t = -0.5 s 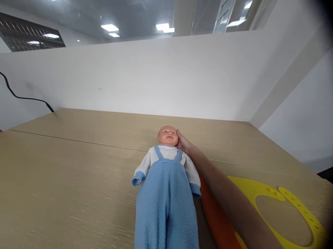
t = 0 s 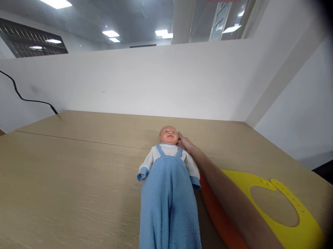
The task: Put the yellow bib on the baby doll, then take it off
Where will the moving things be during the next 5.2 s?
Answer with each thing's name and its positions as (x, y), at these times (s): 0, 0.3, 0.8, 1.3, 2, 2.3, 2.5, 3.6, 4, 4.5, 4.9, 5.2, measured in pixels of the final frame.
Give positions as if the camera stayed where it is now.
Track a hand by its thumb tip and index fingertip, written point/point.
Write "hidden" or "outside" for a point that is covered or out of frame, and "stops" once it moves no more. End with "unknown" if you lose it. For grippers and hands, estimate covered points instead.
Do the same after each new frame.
baby doll in blue overalls: (169, 171) (168, 170) (166, 192) (166, 189) (165, 191) (166, 191) (166, 192) (167, 190) (167, 188) (167, 189) stops
right hand: (178, 131)/(170, 137) (183, 142)/(182, 148) outside outside outside outside outside outside outside outside outside outside

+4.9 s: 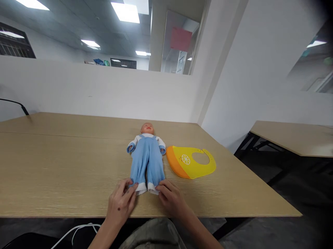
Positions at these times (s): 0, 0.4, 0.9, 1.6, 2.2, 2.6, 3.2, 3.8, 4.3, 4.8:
baby doll in blue overalls: (147, 149) (147, 149) (148, 150) (148, 169) stops
yellow bib with orange pocket: (189, 161) (189, 161) (189, 161) (188, 160) (186, 159) (184, 148) (148, 143) (148, 148) (149, 148) (147, 141)
left hand: (133, 189)/(138, 185) (149, 187)/(152, 183) (147, 187)/(150, 184) (130, 148)/(137, 143) (130, 150)/(134, 146) (146, 146)/(145, 141) (132, 131)/(136, 131) (138, 133)/(140, 135) (139, 130)/(139, 132) (140, 129)/(139, 131)
right hand: (162, 190)/(156, 190) (163, 192)/(158, 192) (226, 164)/(228, 163) unknown

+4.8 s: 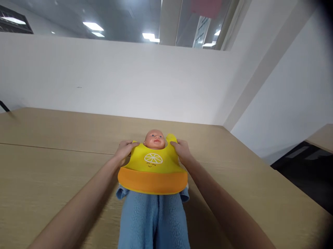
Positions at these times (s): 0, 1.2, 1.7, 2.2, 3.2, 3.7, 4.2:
left hand: (141, 143)/(139, 145) (144, 147)/(148, 142) (144, 147)/(146, 141) (145, 148)/(145, 139) (146, 147)/(150, 141) (147, 148)/(150, 138) (145, 145)/(137, 133)
right hand: (171, 142)/(172, 145) (163, 147)/(161, 145) (163, 148)/(160, 147) (160, 147)/(156, 145) (161, 146)/(157, 144) (161, 145)/(157, 141) unknown

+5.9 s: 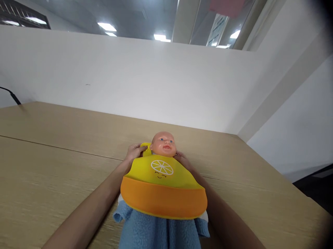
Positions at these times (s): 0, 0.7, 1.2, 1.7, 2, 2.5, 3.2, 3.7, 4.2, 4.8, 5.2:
left hand: (149, 147)/(143, 150) (149, 151)/(149, 145) (147, 151)/(149, 145) (148, 151)/(150, 149) (150, 151)/(148, 152) (149, 149)/(148, 153) (146, 153)/(147, 151) (147, 150)/(146, 142) (149, 149)/(148, 146) (146, 152)/(148, 151) (147, 158)/(150, 152)
right hand: (169, 157)/(164, 151) (168, 155)/(165, 153) (169, 155)/(164, 150) (169, 155)/(165, 149) (170, 156)/(165, 149) (171, 156)/(167, 147) (170, 155)/(166, 149) (169, 155)/(165, 149) (169, 155)/(165, 151) (174, 157)/(170, 159) (175, 156)/(171, 160)

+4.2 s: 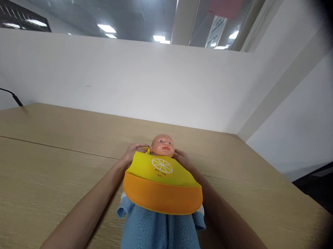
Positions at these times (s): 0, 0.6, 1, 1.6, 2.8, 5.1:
left hand: (149, 149)/(149, 146) (146, 151)/(149, 151) (148, 157)/(150, 152) (149, 156)/(153, 152) (151, 153)/(152, 156) (146, 156)/(144, 159)
right hand: (169, 155)/(165, 151) (174, 156)/(171, 159) (175, 156)/(171, 159) (175, 155)/(179, 159) (175, 155)/(179, 160) (176, 163)/(172, 161)

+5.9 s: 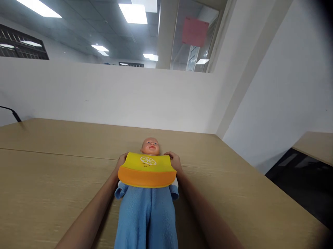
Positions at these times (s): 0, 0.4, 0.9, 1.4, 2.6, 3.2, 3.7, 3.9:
left hand: (135, 161)/(133, 159) (127, 170)/(123, 159) (125, 173)/(124, 164) (123, 173)/(125, 165) (118, 191)/(120, 182) (120, 194)/(121, 189) (123, 194)/(124, 192) (123, 197)/(123, 196)
right hand: (165, 158)/(163, 156) (172, 170)/(172, 162) (174, 169)/(170, 166) (175, 171)/(172, 165) (173, 192)/(174, 188) stops

